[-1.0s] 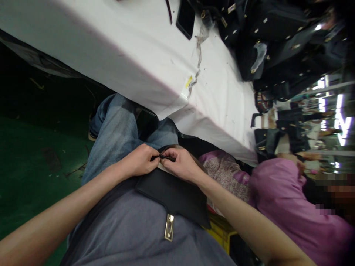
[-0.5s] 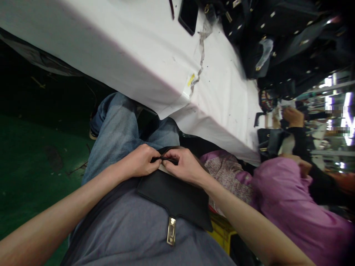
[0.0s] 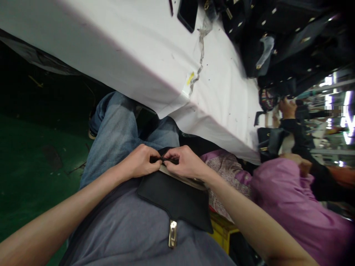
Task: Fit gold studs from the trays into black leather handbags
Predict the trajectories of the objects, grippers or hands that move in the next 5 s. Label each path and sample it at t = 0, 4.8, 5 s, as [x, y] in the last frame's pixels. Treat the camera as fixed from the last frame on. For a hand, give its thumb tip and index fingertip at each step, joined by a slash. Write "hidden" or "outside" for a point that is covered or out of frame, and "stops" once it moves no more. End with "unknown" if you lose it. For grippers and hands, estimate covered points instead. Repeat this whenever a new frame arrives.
black leather handbag with gold clasp: [175, 194] hidden [182, 155]
small gold stud: hidden outside [189, 25]
right hand: [167, 163]/[163, 163] outside [190, 26]/[188, 27]

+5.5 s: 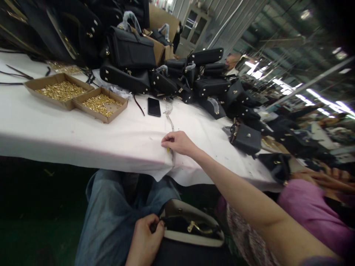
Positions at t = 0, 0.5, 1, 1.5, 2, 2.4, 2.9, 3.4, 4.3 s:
black leather handbag with gold clasp: [191, 240] outside outside outside outside outside outside outside outside
small gold stud: [163, 144] [158, 221] [165, 230] [164, 233] [164, 233] [162, 235] hidden hidden hidden
left hand: [162, 219]/[161, 232] [161, 224]/[162, 237] [164, 228]/[164, 241] [163, 231]/[164, 246] [163, 231]/[162, 246] [162, 235]/[163, 251] [161, 245]/[167, 260] [164, 243]/[170, 253] [167, 240]/[170, 236]
right hand: [163, 144]/[162, 144] [163, 217]/[160, 223] [171, 231]/[168, 232] [169, 231]/[167, 236] [168, 232]/[167, 236] [167, 236]/[166, 232] [169, 245]/[164, 243] [170, 243]/[167, 242] [171, 240]/[169, 239]

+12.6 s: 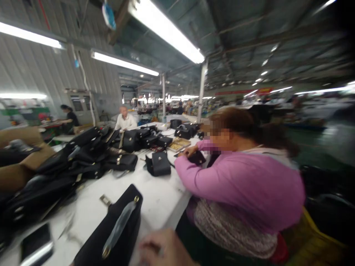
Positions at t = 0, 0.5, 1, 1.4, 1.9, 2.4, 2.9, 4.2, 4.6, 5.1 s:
black leather handbag with gold clasp: hidden [115, 259] outside outside outside outside outside outside outside outside
right hand: [150, 238]/[148, 238] [142, 218]/[135, 212] [138, 253]/[126, 251] [119, 248]/[117, 254] [114, 265]/[114, 253] outside outside outside outside outside

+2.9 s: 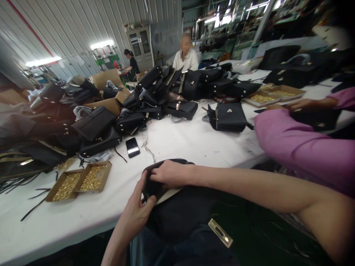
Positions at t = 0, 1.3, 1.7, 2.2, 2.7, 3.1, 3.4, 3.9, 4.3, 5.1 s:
black leather handbag with gold clasp: [180, 199] [176, 197] [176, 195] [176, 196] [180, 207] [179, 201] [178, 200] [176, 198] [177, 206] [178, 214]
left hand: [153, 194]/[146, 171] [147, 195]/[144, 177] [146, 193]/[141, 176] [139, 196]/[139, 184] [143, 202]/[139, 185] [146, 207]/[137, 185] [146, 197]/[141, 178] [142, 196]/[137, 178] [143, 200]/[136, 183] [143, 203]/[136, 186]
right hand: [160, 184]/[154, 180] [162, 184]/[151, 184] [170, 182]/[162, 180] [158, 189]/[165, 187] [154, 184]/[152, 185] [154, 183]/[153, 185] [155, 181]/[155, 185] [154, 181]/[154, 184] [146, 192]/[139, 194] [142, 200]/[136, 203]

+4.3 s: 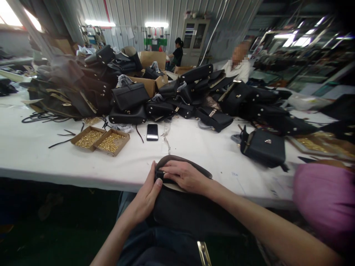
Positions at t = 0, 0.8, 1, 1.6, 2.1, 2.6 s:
black leather handbag with gold clasp: [191, 201] [188, 208] [189, 209] [177, 211] [177, 208] [177, 196]
left hand: [160, 180]/[154, 163] [157, 182]/[152, 166] [156, 182]/[151, 166] [150, 179]/[148, 164] [150, 175]/[154, 172] [155, 165]/[153, 155]
right hand: [166, 175]/[158, 173] [158, 179]/[151, 179] [158, 180]/[152, 180] [152, 180]/[149, 181] [155, 179]/[153, 180] [156, 164]/[151, 163]

